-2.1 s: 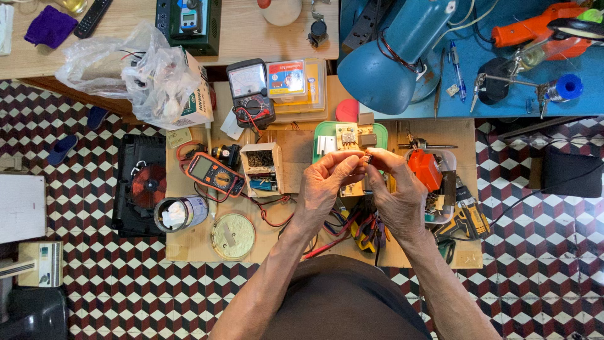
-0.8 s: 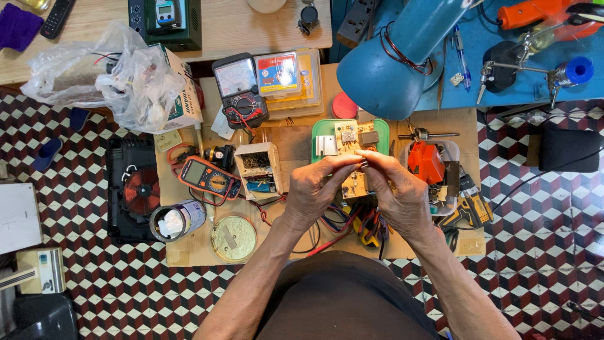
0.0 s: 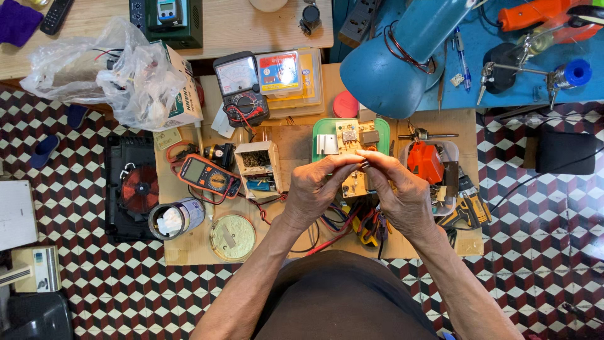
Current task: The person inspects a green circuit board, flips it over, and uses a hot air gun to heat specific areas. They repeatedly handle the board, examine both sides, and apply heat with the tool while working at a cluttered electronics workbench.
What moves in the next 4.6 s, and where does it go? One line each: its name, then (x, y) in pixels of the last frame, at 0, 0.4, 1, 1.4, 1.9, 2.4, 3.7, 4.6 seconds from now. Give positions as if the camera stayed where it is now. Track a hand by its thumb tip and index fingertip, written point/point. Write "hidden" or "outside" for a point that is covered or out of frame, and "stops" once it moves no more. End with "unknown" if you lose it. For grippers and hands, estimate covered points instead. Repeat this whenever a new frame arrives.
green and tan circuit board: (356, 153) (356, 153) (356, 153) (356, 153) (356, 153) (356, 153) (343, 155) (345, 152)
small electronic component with metal legs: (364, 164) (365, 165) (363, 165) (363, 165) (366, 157) (364, 155) (321, 136) (327, 117)
left hand: (356, 170)/(359, 157) (356, 170)/(358, 157) (354, 170)/(358, 157) (355, 170)/(358, 156) (356, 166)/(358, 154) (357, 166)/(359, 148) (321, 141)/(321, 127) (324, 121)/(325, 108)
right hand: (369, 171)/(368, 153) (369, 172)/(368, 155) (368, 173)/(367, 156) (367, 173)/(367, 155) (364, 168)/(373, 153) (364, 163)/(374, 151) (321, 180)/(364, 153) (370, 165)/(369, 176)

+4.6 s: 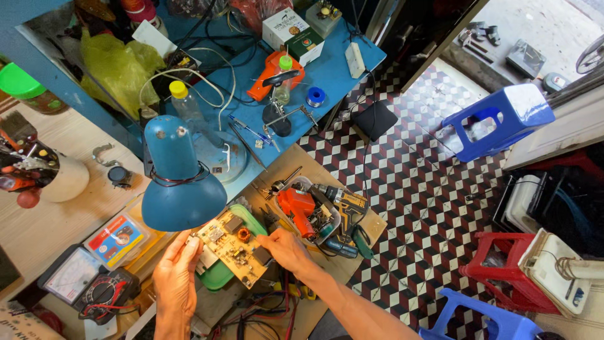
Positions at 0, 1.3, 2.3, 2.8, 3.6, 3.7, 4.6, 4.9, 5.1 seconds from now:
green and tan circuit board: (237, 246) (244, 251) (242, 252) (244, 252) (243, 253) stops
small electronic component with metal legs: (195, 236) (207, 237) (208, 237) (212, 236) (208, 239) (208, 239) (209, 241) stops
left hand: (192, 242)/(189, 230) (209, 244)/(203, 235) (208, 247)/(203, 236) (209, 248)/(206, 235) (207, 251)/(201, 238) (207, 250)/(201, 239) (209, 253)/(206, 240) stops
right hand: (260, 240)/(270, 246) (265, 258)/(258, 236) (270, 261)/(264, 237) (270, 261)/(265, 237) (268, 263)/(264, 237) (269, 263)/(264, 237) (271, 266)/(267, 240) (269, 268)/(265, 241) (270, 271)/(265, 244)

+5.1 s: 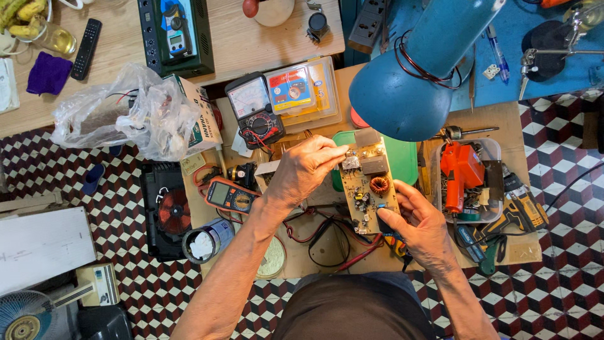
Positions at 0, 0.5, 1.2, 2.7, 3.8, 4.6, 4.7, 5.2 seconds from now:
small electronic component with metal legs: (348, 152) (350, 153) (354, 155) (360, 162) (364, 165) (358, 154) stops
left hand: (342, 160)/(345, 147) (343, 160)/(347, 146) (346, 157)/(340, 139) (353, 168)/(341, 163) (354, 168)/(346, 163) (352, 155)/(346, 146) stops

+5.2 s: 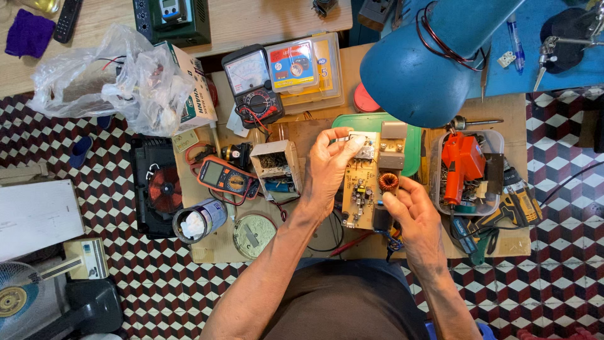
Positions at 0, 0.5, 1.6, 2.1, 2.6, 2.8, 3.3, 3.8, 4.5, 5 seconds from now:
green and tan circuit board: (374, 179) (383, 188) (383, 200) (392, 200) (402, 218) (400, 221) (403, 225) (403, 228) (403, 229) (402, 212)
left hand: (358, 143)/(351, 134) (362, 151)/(364, 126) (362, 154)/(362, 145) (359, 153)/(362, 144) (353, 187)/(367, 167) (353, 189)/(364, 175) (352, 201)/(367, 184) (354, 206)/(367, 191) (350, 208)/(368, 194) (352, 191)/(360, 156)
right hand: (391, 198)/(395, 176) (407, 177)/(392, 169) (402, 179)/(384, 191) (400, 181)/(385, 199) (404, 187)/(389, 208) (400, 188)/(384, 209) (397, 191)/(385, 214) (396, 195)/(388, 220) (394, 197)/(384, 222) (401, 204)/(372, 211)

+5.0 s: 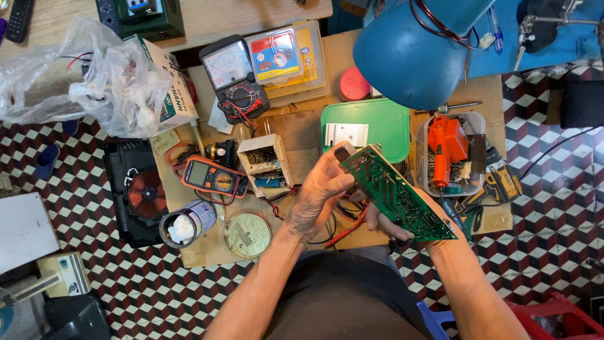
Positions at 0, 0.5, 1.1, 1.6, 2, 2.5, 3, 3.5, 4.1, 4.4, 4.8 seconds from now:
green and tan circuit board: (394, 195) (387, 188) (381, 173) (372, 155) (372, 154) (368, 155) (362, 165) (358, 168) (364, 160) (367, 159) (371, 159)
left hand: (347, 179)/(349, 144) (361, 164)/(368, 165) (360, 153)/(367, 147) (352, 136)/(359, 128) (354, 135)/(359, 130) (347, 133)/(354, 123) (339, 127)/(352, 123) (335, 128)/(351, 124) (344, 123)/(353, 123) (347, 122)/(359, 119) (352, 121)/(367, 118)
right hand: (392, 188)/(364, 198) (400, 178)/(360, 193) (416, 178)/(390, 165) (421, 167)/(393, 164) (412, 161)/(389, 174) (415, 169)/(390, 175) (385, 199)/(382, 200) (369, 205)/(374, 188) (386, 196)/(382, 189) (394, 193)/(389, 191) (403, 193)/(391, 197)

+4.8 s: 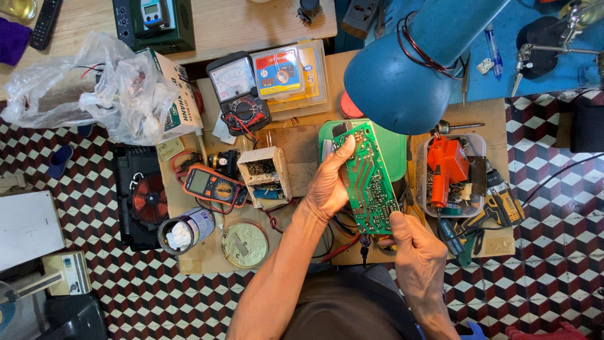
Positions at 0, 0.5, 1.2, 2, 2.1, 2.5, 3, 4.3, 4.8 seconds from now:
left hand: (349, 140)/(364, 138) (358, 149)/(365, 141) (361, 155)/(366, 147) (362, 156)/(364, 149) (361, 157)/(365, 150) (360, 158)/(363, 151) (361, 160)/(363, 153) (362, 162)/(366, 153) (368, 185)/(369, 167)
right hand: (396, 215)/(385, 217) (390, 150)/(391, 135) (378, 150)/(378, 141) (375, 153)/(377, 142) (373, 153)/(376, 142) (372, 154)/(376, 142) (372, 155)/(375, 144) (374, 159)/(380, 142) (386, 177)/(397, 158)

